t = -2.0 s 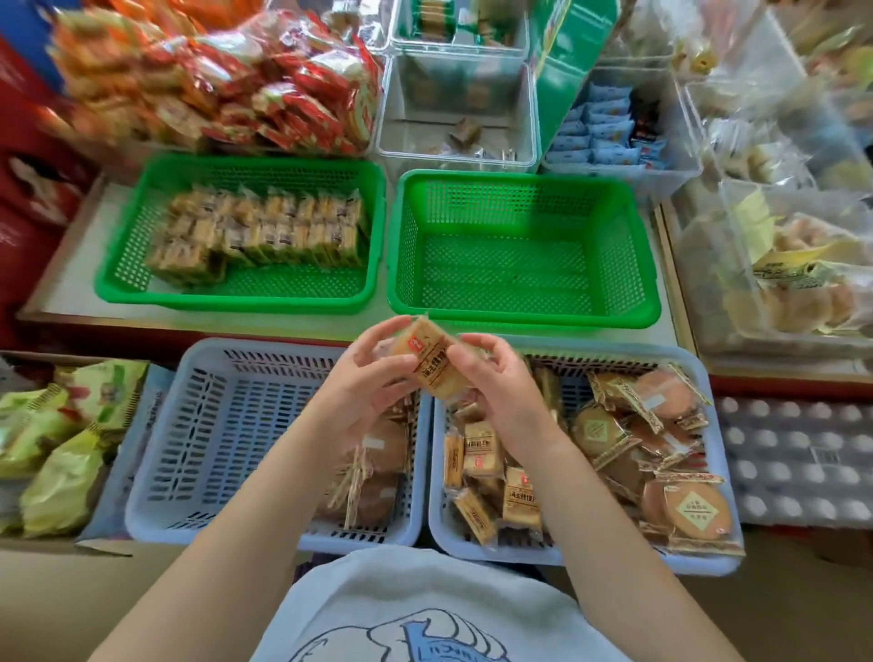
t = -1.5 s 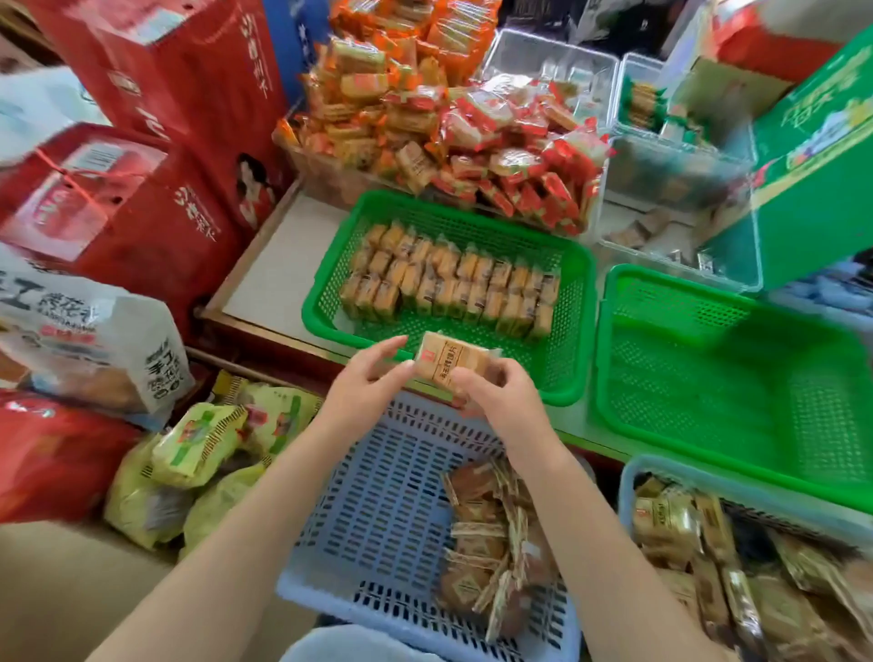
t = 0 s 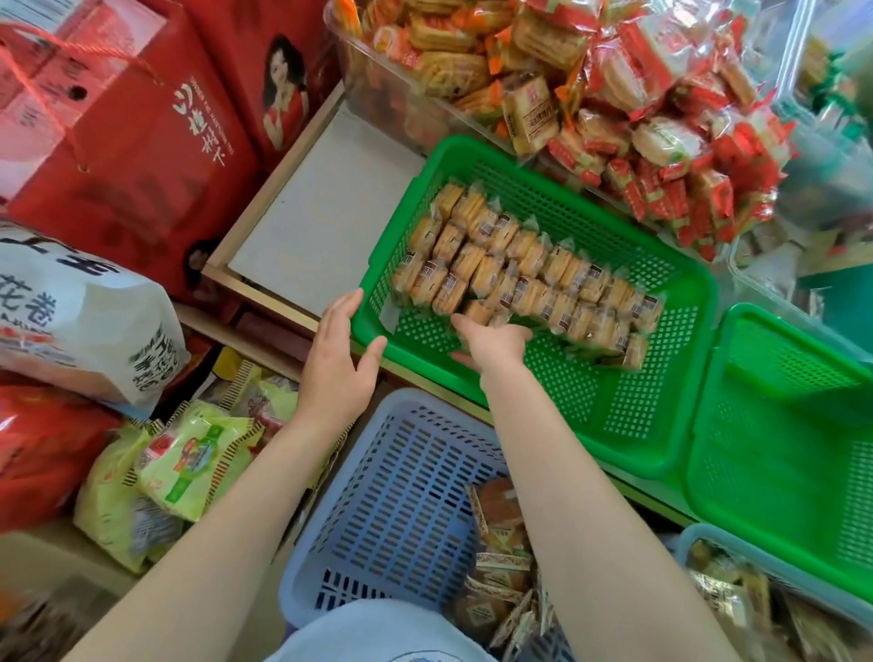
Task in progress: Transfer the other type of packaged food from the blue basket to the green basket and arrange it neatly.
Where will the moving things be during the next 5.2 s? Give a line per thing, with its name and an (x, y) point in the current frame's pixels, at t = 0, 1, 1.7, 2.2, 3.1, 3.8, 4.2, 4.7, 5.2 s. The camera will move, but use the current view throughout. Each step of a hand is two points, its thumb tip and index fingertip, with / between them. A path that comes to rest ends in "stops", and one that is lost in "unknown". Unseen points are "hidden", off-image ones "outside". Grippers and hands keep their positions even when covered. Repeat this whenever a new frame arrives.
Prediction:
pair of wrapped rectangular biscuit packs: hidden hidden (734, 657) outside (723, 612) (523, 331) (519, 339) (520, 322) (523, 326)
left hand: (380, 338)/(357, 291) (458, 416)/(444, 388) outside/(701, 641) outside/(692, 645) (735, 583)/(744, 589) (481, 382)/(446, 319) (477, 383)/(440, 328) (475, 384)/(438, 333) (480, 384)/(441, 335)
right hand: (454, 309)/(525, 327) (553, 380)/(547, 374) outside/(761, 659) outside outside/(756, 589) (508, 309)/(570, 324) (498, 324)/(515, 331) (504, 313)/(514, 319) (511, 314)/(518, 325)

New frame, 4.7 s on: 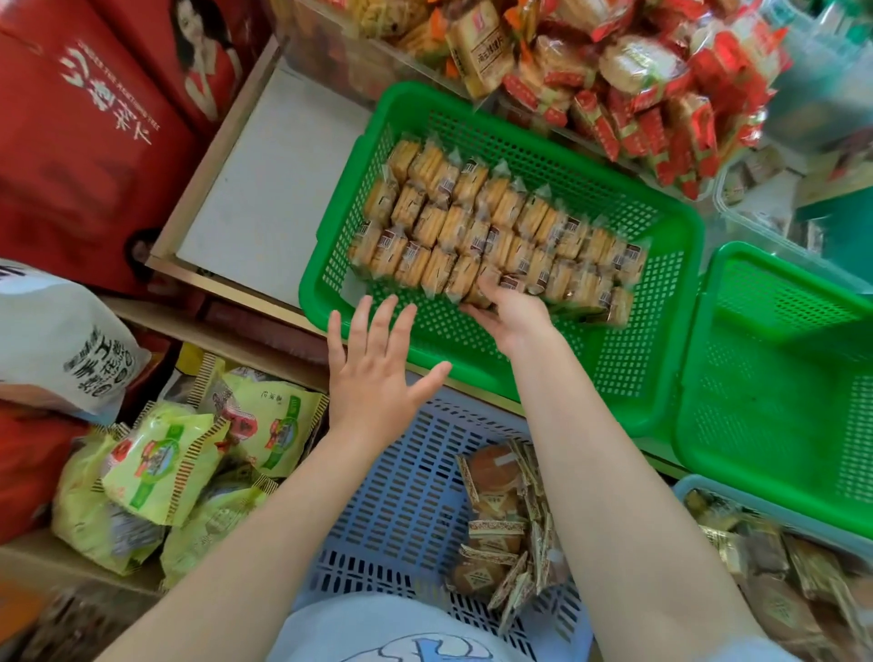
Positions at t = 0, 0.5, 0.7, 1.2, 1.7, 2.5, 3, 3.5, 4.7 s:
pair of wrapped rectangular biscuit packs: (714, 553) (714, 553) (714, 553) (714, 553) (710, 545) (802, 625) (610, 392) (537, 309) (539, 311)
left hand: (443, 357)/(403, 306) (447, 357)/(405, 309) (450, 355)/(410, 309) (674, 617)/(661, 566) (680, 643)/(669, 583) (818, 652)/(753, 556) (504, 406)/(477, 344) (466, 407)/(471, 350) (595, 524)/(593, 491)
right hand: (474, 278)/(487, 284) (479, 279)/(491, 290) (532, 324)/(537, 321) (755, 618)/(758, 594) (707, 560)/(718, 543) outside/(794, 597) (619, 400)/(637, 383) (528, 295)/(563, 309) (750, 548)/(740, 543)

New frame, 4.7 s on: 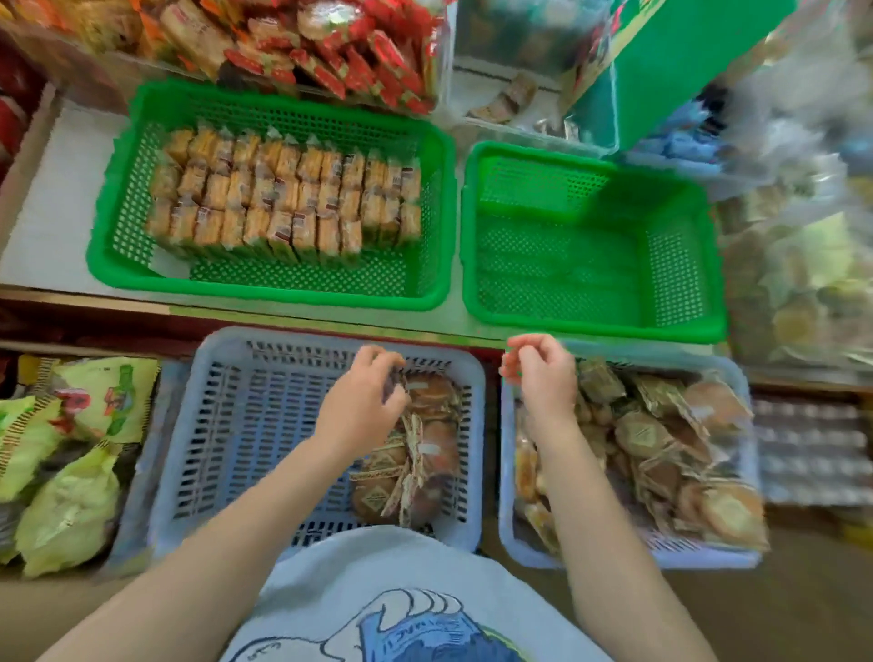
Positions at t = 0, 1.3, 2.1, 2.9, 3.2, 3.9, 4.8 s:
pair of wrapped rectangular biscuit packs: hidden (553, 453) (425, 335) (382, 240) (375, 243) (384, 248) (384, 248)
left hand: (403, 380)/(402, 359) (528, 467)/(510, 421) (412, 319)/(402, 302) (313, 315)/(301, 277) (309, 318)/(302, 290) (314, 316)/(302, 277) (511, 473)/(515, 427)
right hand: (526, 356)/(508, 351) (563, 447)/(570, 453) (440, 340)/(434, 347) (359, 236)/(400, 238) (351, 234)/(374, 246) (375, 242)/(390, 251) (543, 483)/(553, 440)

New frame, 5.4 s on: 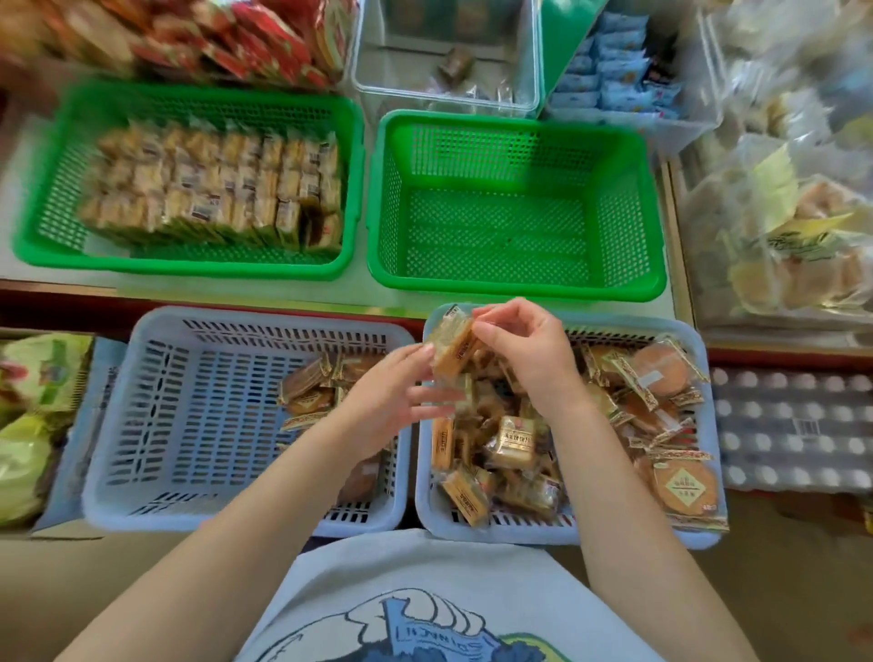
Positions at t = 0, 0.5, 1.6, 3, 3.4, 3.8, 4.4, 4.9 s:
pair of wrapped rectangular biscuit packs: (304, 225) (304, 225) hidden (290, 229) (286, 220) (295, 223) stops
wrapped rectangular biscuit pack: (454, 343) (305, 260) (367, 202) (326, 219) (324, 222) (327, 226) (328, 218) (324, 219)
left hand: (436, 350)/(444, 352) (260, 253)/(262, 249) (318, 221)/(328, 219) (284, 238)/(297, 211) (245, 230)/(255, 215) (222, 255)/(232, 280) (223, 254)/(227, 284) (368, 372)/(377, 362)
right hand: (475, 328)/(481, 328) (309, 255)/(321, 236) (367, 195)/(382, 191) (322, 216)/(340, 200) (299, 212)/(314, 222) (319, 224)/(315, 228) (304, 199)/(299, 222) (462, 342)/(449, 350)

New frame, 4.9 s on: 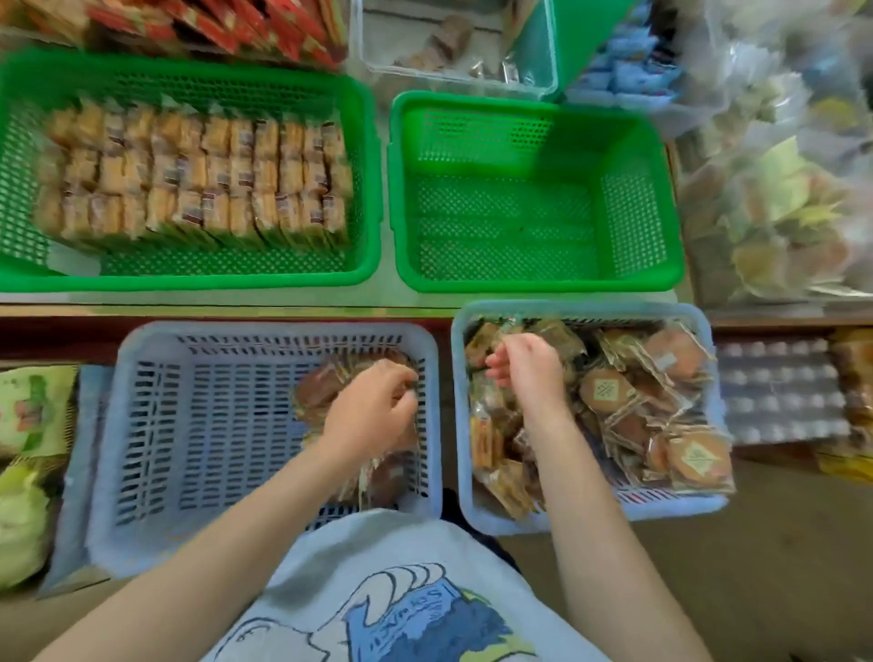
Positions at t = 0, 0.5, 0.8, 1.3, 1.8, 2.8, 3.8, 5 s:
wrapped rectangular biscuit pack: (482, 442) (482, 442) (483, 428) (454, 394) (229, 328) (48, 246) (57, 248) (49, 250)
wrapped rectangular biscuit pack: hidden (540, 421) (560, 404) (524, 380) (259, 341) (86, 242) (97, 247) (82, 252)
left hand: (412, 385)/(415, 371) (487, 454)/(466, 407) (498, 434)/(477, 421) (451, 406)/(440, 376) (243, 323)/(216, 295) (1, 265)/(6, 259) (10, 269)/(6, 258) (238, 374)/(248, 381)
right hand: (506, 347)/(495, 356) (527, 432)/(566, 398) (575, 407)/(556, 404) (533, 386)/(509, 381) (241, 311)/(271, 285) (48, 250)/(116, 232) (13, 249)/(142, 225) (304, 322)/(300, 332)

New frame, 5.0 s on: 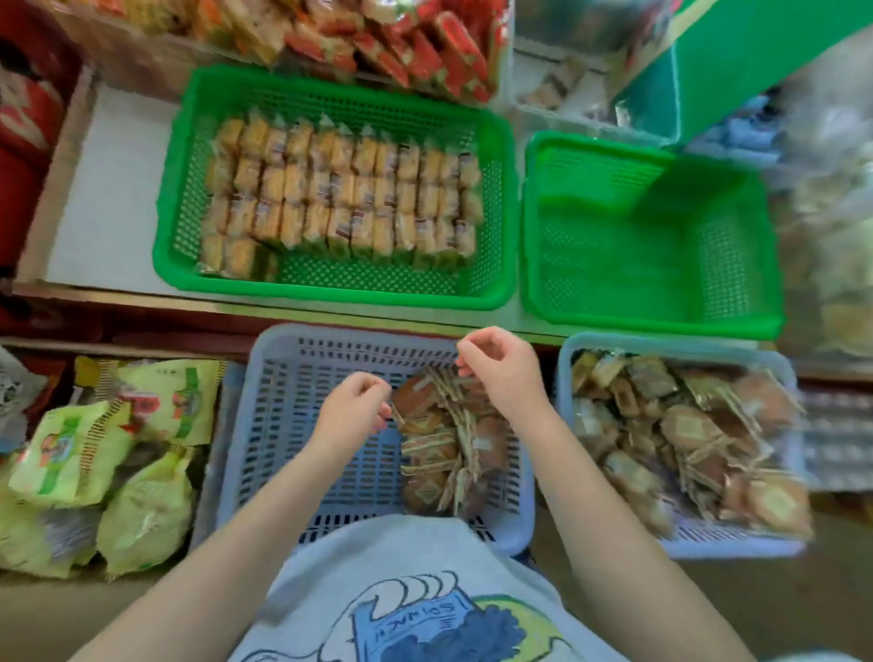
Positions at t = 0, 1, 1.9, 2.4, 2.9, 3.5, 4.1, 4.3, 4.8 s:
wrapped rectangular biscuit pack: hidden (646, 483) (588, 469) (510, 374) (312, 239) (268, 267) (267, 261) (267, 261) hidden
wrapped rectangular biscuit pack: hidden hidden (658, 458) (522, 395) (327, 243) (289, 269) (293, 263) (293, 263) hidden
left hand: (382, 385)/(389, 393) (641, 495)/(623, 487) (604, 471)/(576, 441) (499, 361)/(489, 356) (213, 274)/(181, 260) (219, 271)/(146, 253) (314, 321)/(319, 339) (435, 373)/(434, 389) (605, 499)/(600, 511)
right hand: (462, 346)/(461, 355) (665, 476)/(638, 494) (658, 479)/(659, 452) (549, 383)/(531, 366) (311, 229)/(347, 239) (246, 237)/(320, 246) (363, 263)/(361, 268) (494, 343)/(492, 354) (640, 511)/(643, 493)

